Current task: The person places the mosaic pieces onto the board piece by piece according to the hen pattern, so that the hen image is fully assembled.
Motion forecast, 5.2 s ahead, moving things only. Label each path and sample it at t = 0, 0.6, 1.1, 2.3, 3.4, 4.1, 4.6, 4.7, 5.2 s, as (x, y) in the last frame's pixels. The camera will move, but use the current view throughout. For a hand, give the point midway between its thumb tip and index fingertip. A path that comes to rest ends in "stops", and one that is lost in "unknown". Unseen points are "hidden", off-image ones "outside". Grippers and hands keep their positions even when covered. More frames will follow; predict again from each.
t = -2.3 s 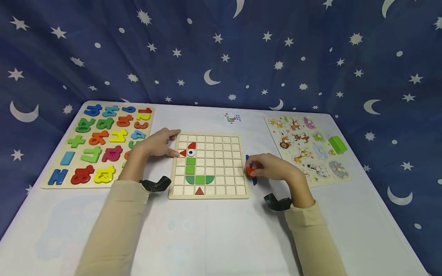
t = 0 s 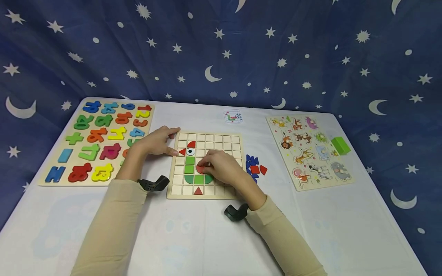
red square mosaic piece: (255, 169) (255, 169) (255, 169) (256, 167) (258, 161) (227, 157) (211, 166) stops
right hand: (199, 168) (208, 163) (252, 163) (253, 167) (255, 161) (228, 156) (213, 164) (212, 165) (211, 167)

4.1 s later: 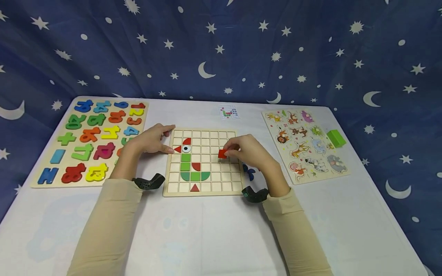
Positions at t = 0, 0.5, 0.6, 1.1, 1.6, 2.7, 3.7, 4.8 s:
red square mosaic piece: (222, 154) (207, 163) (206, 164) stops
right hand: (224, 153) (208, 161) (207, 162) (206, 164) (206, 165) (205, 167) (260, 167) (258, 165)

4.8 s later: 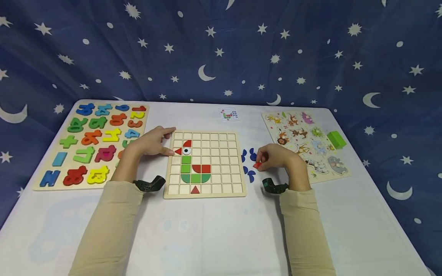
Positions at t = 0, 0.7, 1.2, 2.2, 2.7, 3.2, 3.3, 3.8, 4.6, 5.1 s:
red quarter-circle mosaic piece: (258, 164) (255, 152) (245, 150) (226, 158) (216, 164) (214, 167) stops
right hand: (258, 167) (252, 155) (241, 153) (223, 159) (214, 164) stops

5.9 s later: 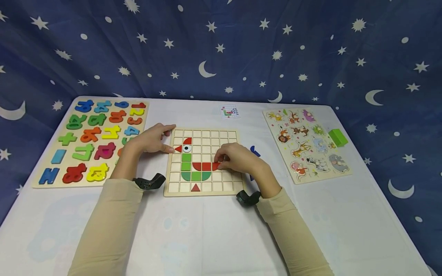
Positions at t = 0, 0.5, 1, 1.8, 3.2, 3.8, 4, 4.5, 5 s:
blue semicircle mosaic piece: hidden hidden (253, 149) (252, 148) (247, 143) (241, 139) (237, 142) (227, 150) (217, 159)
right hand: (216, 165) (233, 153) (254, 146) (249, 148) (245, 143) (237, 140) (232, 143) (222, 152) (217, 156)

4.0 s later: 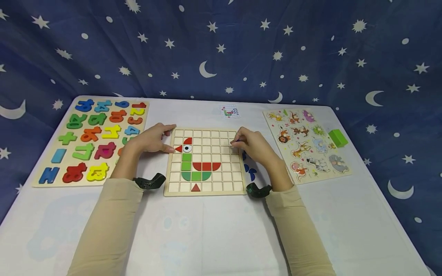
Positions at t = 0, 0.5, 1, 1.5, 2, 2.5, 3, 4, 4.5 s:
blue semicircle mosaic piece: (238, 142) (228, 151) (218, 159) stops
right hand: (232, 143) (223, 152) (218, 156) (215, 158) (215, 159) (215, 160) (214, 160) (219, 157) (249, 151)

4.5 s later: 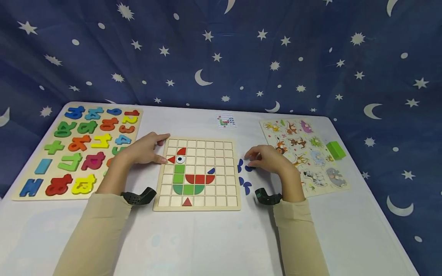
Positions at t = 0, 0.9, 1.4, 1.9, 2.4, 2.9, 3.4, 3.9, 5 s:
blue semicircle mosaic piece: (241, 163) (241, 163) (241, 161) (241, 159) (240, 157) (233, 154) (223, 159) (220, 163) (218, 162)
right hand: (245, 161) (239, 162) (239, 162) (240, 160) (239, 156) (232, 152) (225, 155) (221, 159) (219, 160)

